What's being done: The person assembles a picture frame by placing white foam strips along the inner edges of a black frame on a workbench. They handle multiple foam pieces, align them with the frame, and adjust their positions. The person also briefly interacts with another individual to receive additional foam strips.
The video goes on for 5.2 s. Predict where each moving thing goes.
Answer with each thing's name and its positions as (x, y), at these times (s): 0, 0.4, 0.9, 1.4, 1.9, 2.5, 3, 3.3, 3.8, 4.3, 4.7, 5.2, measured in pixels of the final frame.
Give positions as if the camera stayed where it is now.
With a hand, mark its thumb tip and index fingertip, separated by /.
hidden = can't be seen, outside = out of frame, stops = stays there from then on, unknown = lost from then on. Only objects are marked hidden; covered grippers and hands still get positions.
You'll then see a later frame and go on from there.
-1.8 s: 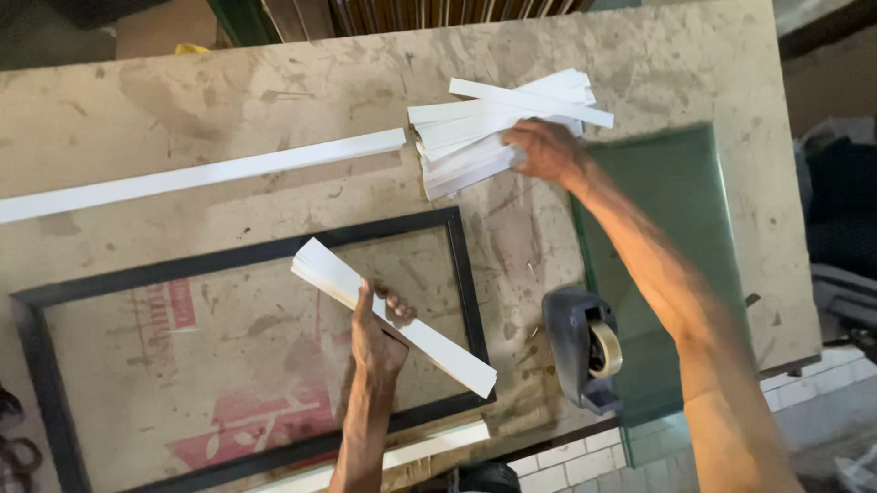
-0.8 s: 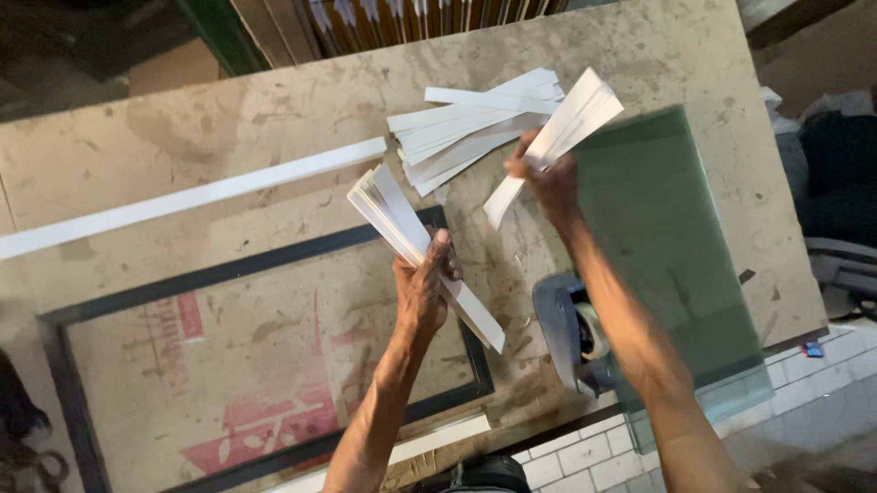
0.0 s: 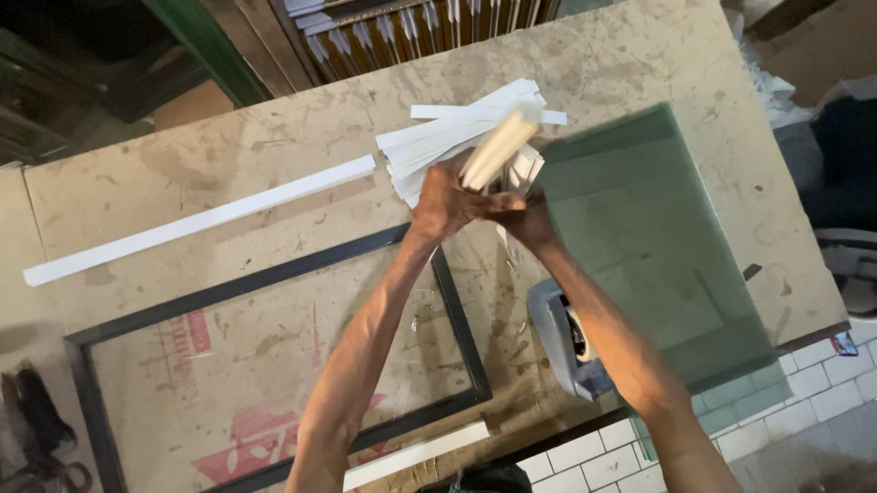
bundle of white foam strips: (482, 175) (494, 181) (505, 170) (493, 169) (493, 174) (471, 169) (480, 172) (485, 182) (478, 193) (360, 223) (261, 377) outside
small bundle of white foam strips: (518, 199) (521, 197) (503, 212) (512, 207) (511, 213) (484, 217) (494, 214) (492, 205) (486, 209) (424, 229) (354, 355) (230, 457)
pair of loose white foam strips: hidden hidden hidden hidden hidden (539, 168) (509, 163) (489, 160) stops
left hand: (497, 182)/(497, 165) (517, 198)/(509, 171) (525, 183)/(504, 166) (517, 173)/(496, 162) (515, 174)/(494, 164) (489, 173)/(474, 160) (497, 181)/(482, 159) (495, 194)/(491, 166) (496, 207)/(489, 184) (394, 205)/(392, 194) (269, 351)/(265, 337) (169, 489)/(146, 476)
right hand: (481, 212)/(490, 197) (495, 222)/(499, 198) (493, 207)/(491, 203) (515, 200)/(513, 192) (508, 204)/(518, 196) (532, 118)/(541, 127) (508, 189)/(496, 169) (478, 197)/(474, 177) (476, 204)/(469, 205) (461, 287)/(454, 269) (404, 378)/(393, 361) (276, 451)/(258, 432)

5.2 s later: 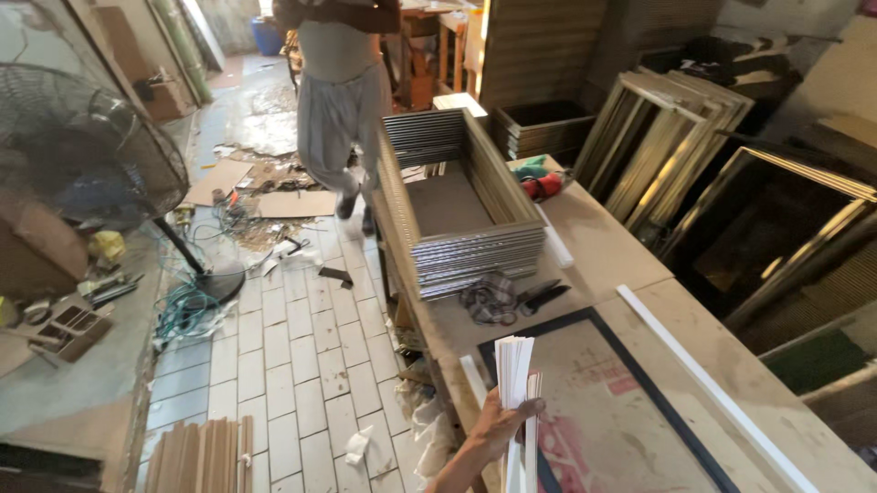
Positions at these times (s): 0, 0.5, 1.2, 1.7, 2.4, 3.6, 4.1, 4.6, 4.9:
bundle of white foam strips: (514, 408) (448, 393) (527, 458) (574, 462) (637, 460) outside outside (596, 476) (593, 468)
small bundle of white foam strips: (532, 438) (471, 446) outside outside outside outside outside outside outside
left hand: (540, 405)/(536, 385) (469, 375)/(468, 374) (555, 442)/(558, 425) (597, 452)/(597, 425) (665, 463)/(664, 438) outside outside (618, 477)/(624, 485) (610, 471)/(617, 476)

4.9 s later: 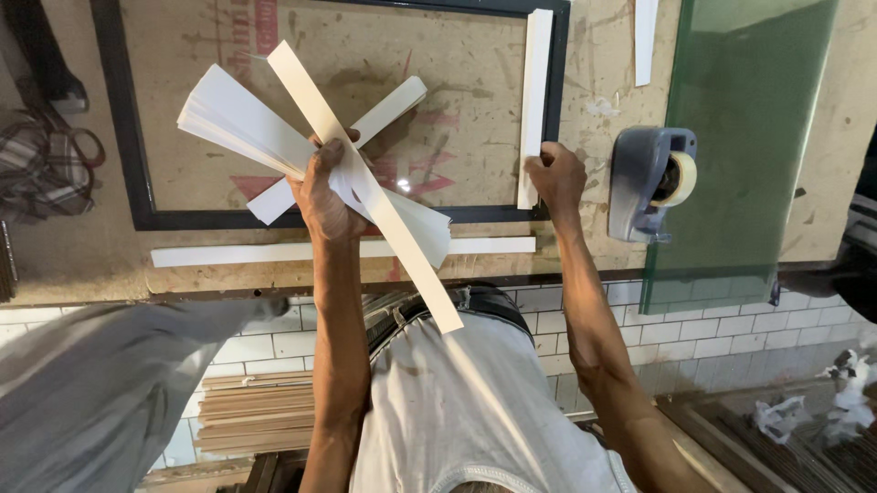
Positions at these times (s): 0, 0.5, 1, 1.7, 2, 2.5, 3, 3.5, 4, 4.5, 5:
bundle of white foam strips: (323, 167) (324, 161) (325, 153) (394, 153) (415, 145) (592, 194) (529, 139) (515, 138) (506, 134) (530, 160) (559, 239)
single white foam strip: (367, 188) (369, 182) (382, 173) (583, 124) (596, 137) stops
left hand: (334, 148)/(342, 137) (334, 139)/(346, 129) (340, 123)/(342, 117) (405, 103)/(420, 116) (415, 95)/(421, 110) (596, 218)/(602, 176) (524, 154)/(535, 136) (523, 158)/(520, 143) (528, 149)/(515, 143) (549, 138)/(549, 123) (579, 214)/(577, 215)
right hand: (527, 161)/(536, 166) (512, 165)/(536, 166) (509, 162)/(537, 161) (577, 184)/(580, 179) (553, 202)/(566, 178) (500, 213)/(502, 185) (500, 103)/(476, 86) (443, 140)/(444, 103) (439, 170)/(454, 139) (449, 245)/(465, 241) (609, 200)/(648, 149)

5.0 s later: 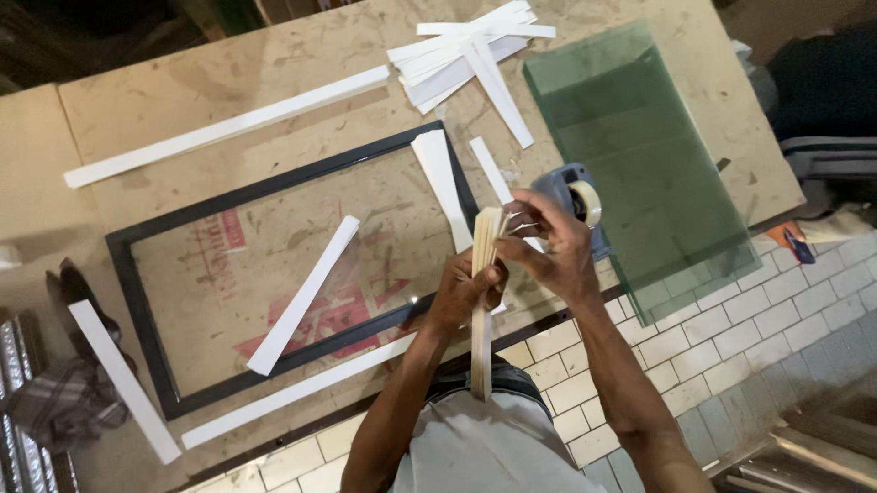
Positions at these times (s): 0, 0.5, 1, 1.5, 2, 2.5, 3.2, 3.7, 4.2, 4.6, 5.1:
bundle of white foam strips: (482, 294) (496, 293) (496, 251) (506, 198) (505, 207) stops
thick stack of white foam strips: (304, 294) (304, 294) (304, 294) (304, 294) (304, 298) (314, 311) (321, 292) (322, 292) (331, 286) (340, 282) (382, 229)
left hand: (493, 268)/(502, 268) (508, 251)/(514, 256) (467, 205)/(474, 197) (370, 269)/(360, 260) (317, 310)/(298, 299) (332, 314)/(311, 296) (335, 309)/(304, 297) (302, 335)/(289, 308) (309, 326)/(298, 304) (300, 265)/(265, 240) (348, 257)/(332, 241)
right hand: (505, 249)/(519, 199) (519, 258)/(536, 212) (512, 305)/(515, 285) (517, 247)/(544, 218) (360, 254)/(340, 222) (369, 268)/(355, 256) (382, 270)/(361, 251) (382, 267)/(364, 251) (396, 262)/(377, 246) (408, 299)/(409, 286) (414, 271)/(411, 272)

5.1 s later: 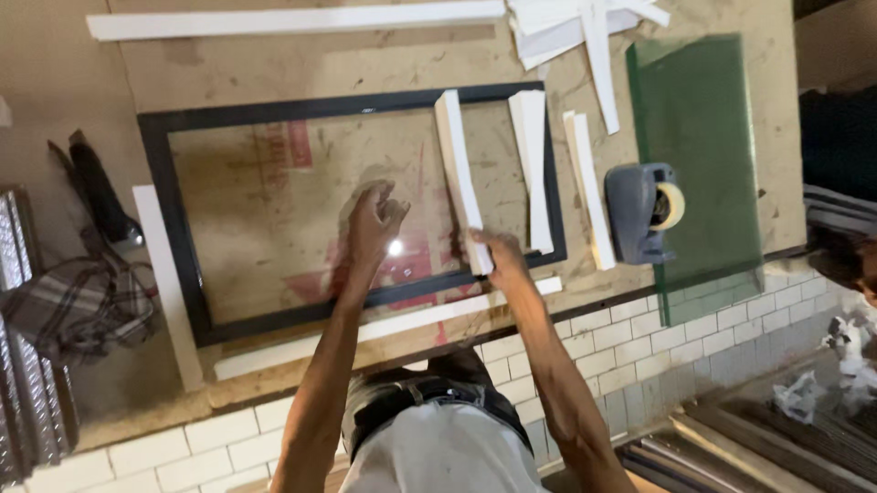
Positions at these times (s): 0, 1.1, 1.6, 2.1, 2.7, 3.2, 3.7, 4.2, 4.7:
bundle of white foam strips: (589, 190) (589, 190) (589, 190) (589, 190) (589, 190) (589, 190) (582, 185) (583, 86) (562, 19)
thick stack of white foam strips: (463, 182) (466, 171) (464, 177) (458, 180) (449, 209) (495, 260) (451, 255) (428, 231) (423, 231)
left hand: (407, 202)/(392, 180) (481, 281)/(475, 226) (457, 222)/(441, 188) (477, 205)/(462, 187) (457, 205)/(459, 200) (510, 235)/(503, 242) (437, 218)/(440, 222) (414, 204)/(417, 211) (405, 205)/(408, 211)
right hand: (472, 231)/(463, 231) (477, 223)/(483, 227) (452, 235)/(480, 233) (453, 237)/(477, 227) (454, 268)/(461, 245) (516, 306)/(517, 284) (556, 190)/(574, 187) (562, 110)/(568, 89) (549, 58)/(554, 19)

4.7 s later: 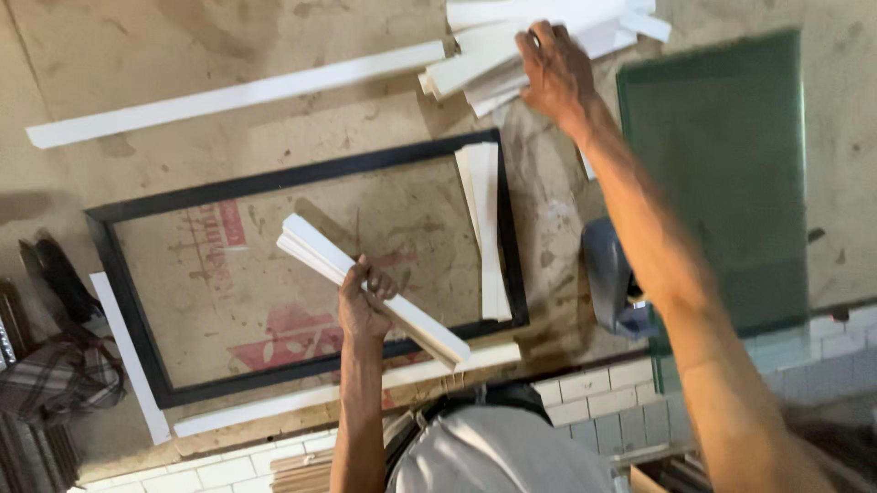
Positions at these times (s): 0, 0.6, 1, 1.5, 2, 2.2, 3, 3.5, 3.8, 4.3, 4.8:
bundle of white foam strips: (510, 58) hidden hidden hidden hidden hidden hidden (511, 38) stops
small bundle of white foam strips: (486, 230) (488, 226) (475, 234) (579, 309) (585, 285) (583, 284) (594, 294) (590, 275) (586, 284) (578, 290) (578, 290)
thick stack of white foam strips: (374, 292) (368, 333) (351, 343) (496, 293) (559, 250) stops
single white foam strip: hidden hidden hidden hidden hidden hidden hidden hidden hidden (520, 263) (488, 218)
left hand: (359, 263)/(364, 268) (363, 293)/(365, 304) (343, 303)/(350, 310) (509, 261)/(508, 272) (580, 235)/(557, 210) (516, 259)/(512, 236) (373, 369)/(372, 361) (372, 383)/(373, 372) (377, 391)/(379, 377) (453, 330)/(448, 305) (494, 254)/(483, 200)
right hand: (520, 86)/(518, 44) (482, 253)/(507, 241) (477, 257)/(497, 240) (567, 326)/(581, 306) (575, 322)/(596, 308) (570, 317)/(590, 303) (592, 341)/(609, 328) (588, 320)/(611, 314) (601, 319)/(607, 319) (535, 299)/(530, 291) (520, 279)/(535, 256)

